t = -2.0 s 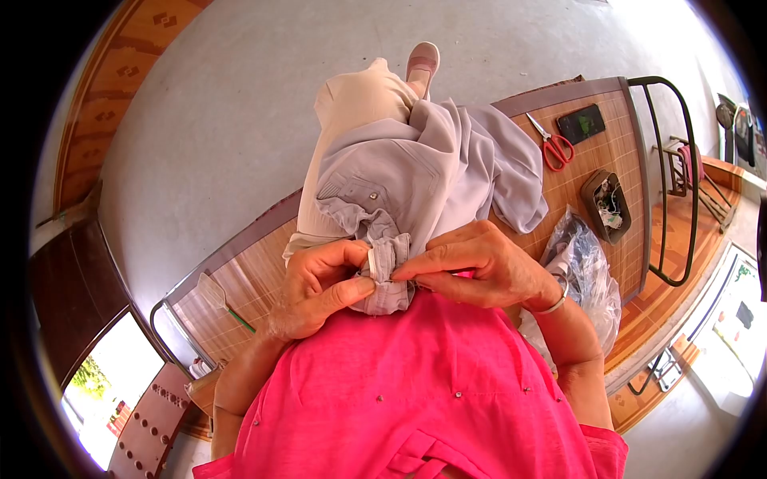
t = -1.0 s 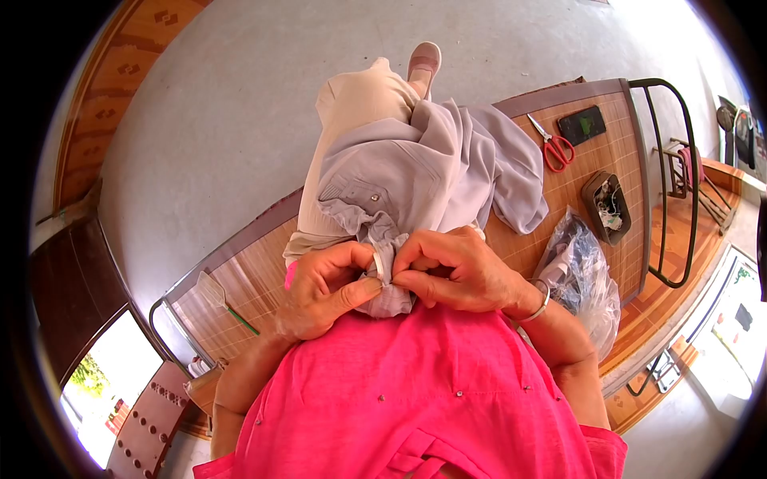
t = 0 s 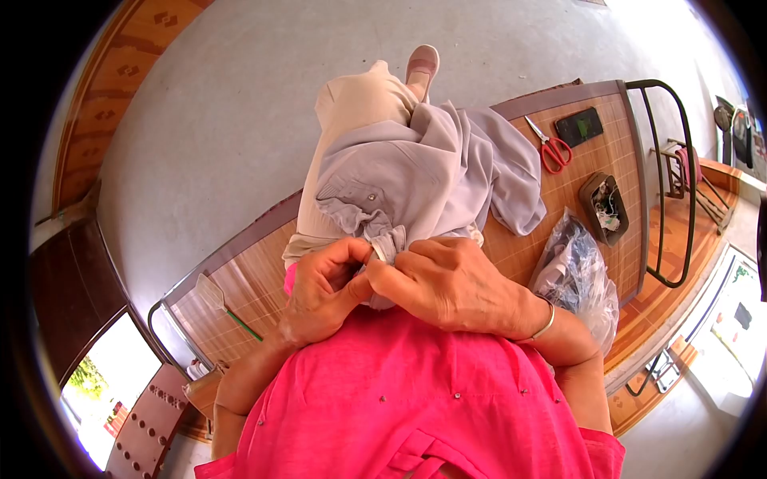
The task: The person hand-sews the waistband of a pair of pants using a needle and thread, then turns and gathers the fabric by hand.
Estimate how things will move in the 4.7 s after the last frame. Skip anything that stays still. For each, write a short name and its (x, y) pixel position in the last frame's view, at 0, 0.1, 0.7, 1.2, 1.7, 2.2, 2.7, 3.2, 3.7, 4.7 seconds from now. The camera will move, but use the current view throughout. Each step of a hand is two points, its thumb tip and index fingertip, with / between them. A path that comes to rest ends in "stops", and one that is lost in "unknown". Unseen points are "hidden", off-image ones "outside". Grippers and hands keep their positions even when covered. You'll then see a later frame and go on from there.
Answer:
light gray pants: (419, 186) (419, 185) (420, 185) (425, 185) (428, 181) (453, 170) (397, 169) (383, 156) (377, 153) (386, 155)
left hand: (378, 280)/(380, 265) (376, 280)/(378, 265) (376, 272)/(373, 264) (373, 264)/(372, 251) (361, 261)/(366, 220) (370, 221)/(371, 192) (269, 191)/(230, 229) (282, 201)/(273, 211) (310, 211)/(328, 216) (299, 202)/(318, 184)
right hand: (400, 290)/(398, 277) (403, 288)/(403, 277) (484, 452)/(468, 441) (488, 345)/(504, 313) (408, 276)/(424, 247) (471, 252)/(472, 235) (417, 255)/(406, 232) (379, 226)/(370, 211) (359, 257)/(334, 235) (353, 336)/(317, 319)

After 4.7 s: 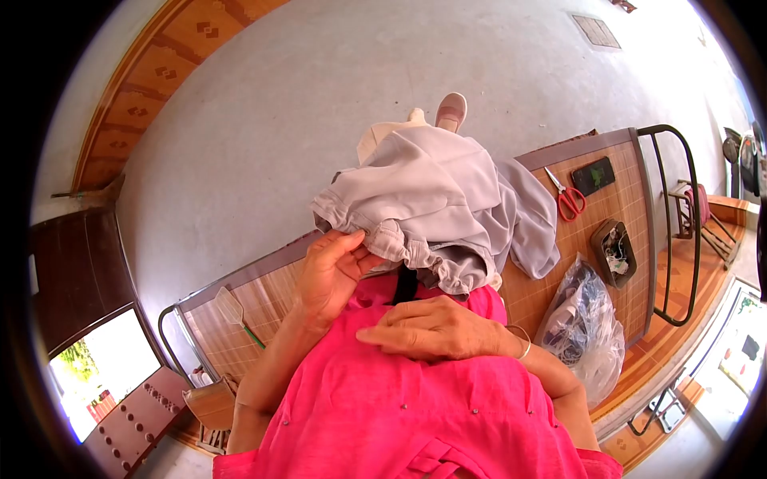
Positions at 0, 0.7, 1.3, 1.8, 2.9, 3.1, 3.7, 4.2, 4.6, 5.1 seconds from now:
light gray pants: (431, 201) (438, 202) (441, 205) (445, 203) (451, 199) (447, 202) (452, 209) (429, 205) (421, 208) (421, 205)
sewing needle with thread: hidden (369, 338) (371, 326) (367, 319) hidden hidden hidden hidden hidden hidden
left hand: (352, 233)/(369, 219) (359, 233)/(376, 204) (360, 231)/(385, 203) (391, 242)/(392, 208) (371, 203)/(406, 191) (373, 209)/(401, 190) (395, 245)/(398, 213) (377, 232)/(373, 192) (364, 227)/(373, 199) (337, 176)/(359, 169)
right hand: (395, 353)/(369, 335) (388, 335)/(389, 324) (398, 326)/(392, 316) (401, 322)/(391, 311) (410, 282)/(410, 266) (476, 221)/(484, 203) (500, 156)/(488, 173) (491, 139)/(483, 155) (490, 143)/(483, 158) (481, 144)/(478, 158)

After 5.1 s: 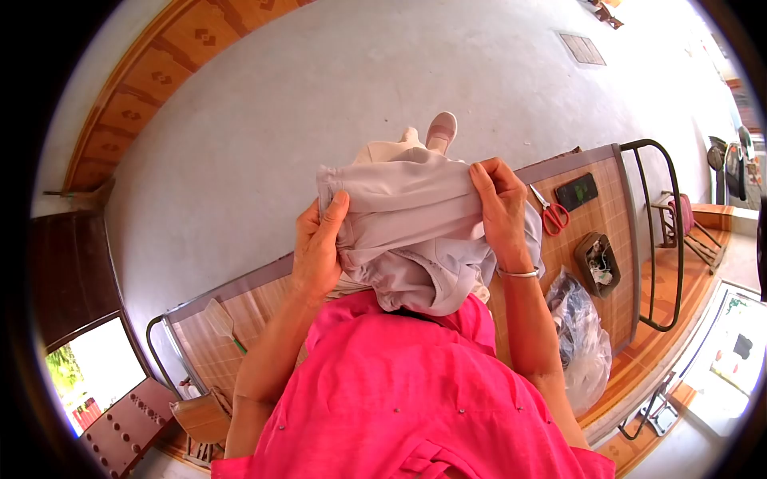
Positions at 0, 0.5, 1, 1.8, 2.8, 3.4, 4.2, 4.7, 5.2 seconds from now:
light gray pants: (417, 222) (421, 224) (433, 217) (452, 219) (451, 211) (446, 210) (434, 226) (431, 227) (442, 224)
left hand: (340, 192)/(359, 186) (355, 221)/(367, 207) (384, 232)/(391, 214) (375, 249)/(371, 231) (341, 186)/(328, 179) (285, 164)/(279, 149) (281, 210)/(291, 189) (297, 215)/(294, 196) (330, 240)/(355, 195)
right hand: (472, 164)/(469, 178) (467, 186)/(468, 188) (427, 282)/(430, 260) (476, 284)/(482, 262) (514, 251)/(530, 223) (537, 283)/(549, 248) (499, 317)/(497, 292) (485, 324)/(482, 299) (494, 303)/(486, 282)

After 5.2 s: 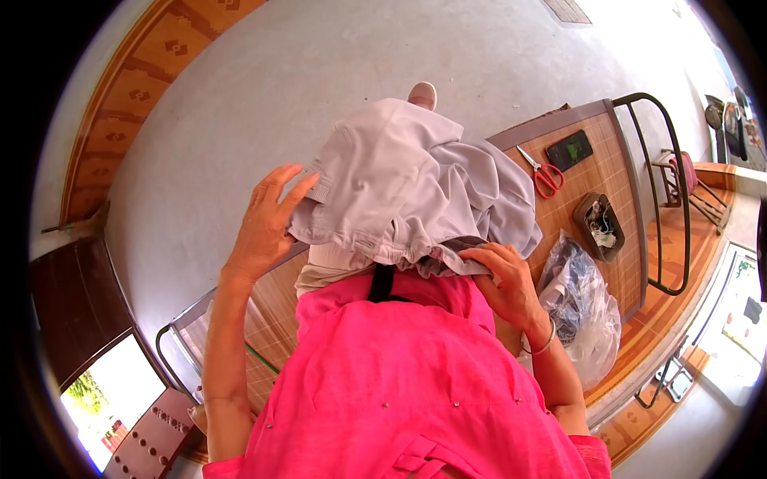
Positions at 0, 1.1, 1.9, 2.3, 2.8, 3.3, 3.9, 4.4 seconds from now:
light gray pants: (410, 195) (422, 175) (419, 173) (420, 174) (421, 174) (421, 169) stops
sewing needle with thread: hidden hidden (398, 247) (415, 289) hidden hidden hidden hidden
left hand: (299, 226)/(313, 177) (355, 171)/(370, 181) (355, 171)/(373, 183) (363, 171)/(377, 183) (370, 174)/(387, 182) (378, 203)/(387, 191) (382, 201)/(390, 192) (385, 200)/(391, 194)
right hand: (480, 275)/(467, 253) (431, 218)/(424, 204) (416, 254)/(412, 245) (441, 293)/(438, 282) (443, 276)/(450, 265) (411, 212)/(419, 203) (405, 204)/(407, 197) (400, 204)/(408, 203)

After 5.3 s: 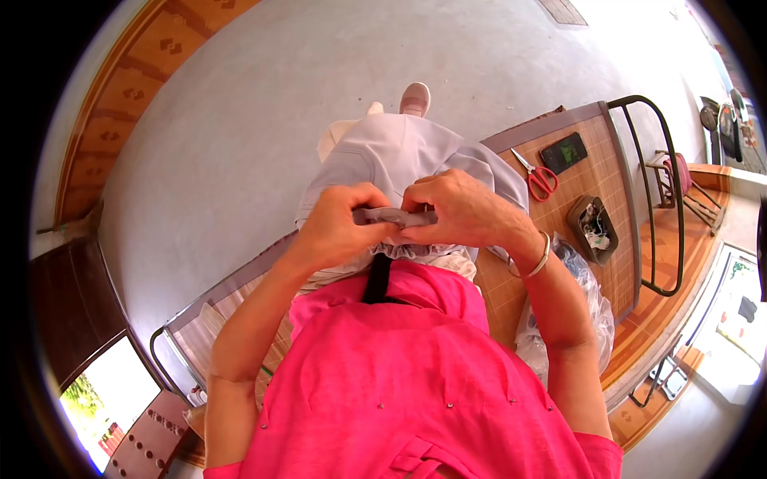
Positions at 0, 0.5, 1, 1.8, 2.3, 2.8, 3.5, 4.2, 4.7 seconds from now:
light gray pants: (407, 165) (402, 178) (338, 271) (385, 217) (387, 215) (386, 222) (387, 222) (396, 223) (399, 225)
left hand: (388, 226)/(389, 220) (421, 296)/(423, 295) (338, 223)/(342, 165) (309, 299)/(321, 252) (327, 258)/(341, 235) (357, 278)/(357, 254) (362, 282)/(361, 252) (364, 286)/(362, 258) (371, 310)/(374, 255)
right hand: (412, 234)/(422, 217) (425, 214)/(426, 212) (337, 445)/(326, 402) (368, 247)/(366, 257) (374, 240)/(371, 253) (381, 246)/(380, 259) (384, 259)/(382, 266) (404, 283)/(387, 262) (409, 283)/(407, 272)

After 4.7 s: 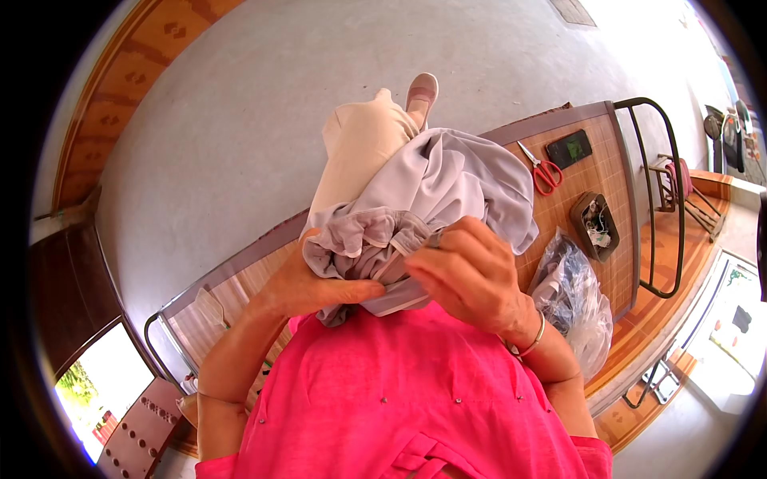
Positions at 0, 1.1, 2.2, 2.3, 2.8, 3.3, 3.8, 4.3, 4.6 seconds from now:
left hand: (378, 293)/(383, 236) (373, 258)/(373, 239) (373, 257)/(372, 239) (379, 267)/(376, 234) (379, 274)/(378, 232) (381, 263)/(376, 231) stops
right hand: (420, 265)/(420, 252) (413, 282)/(416, 272) (407, 280)/(410, 271) (408, 276)/(410, 267) (409, 274)/(415, 267) (404, 269)/(415, 261) (399, 273)/(406, 259) stops

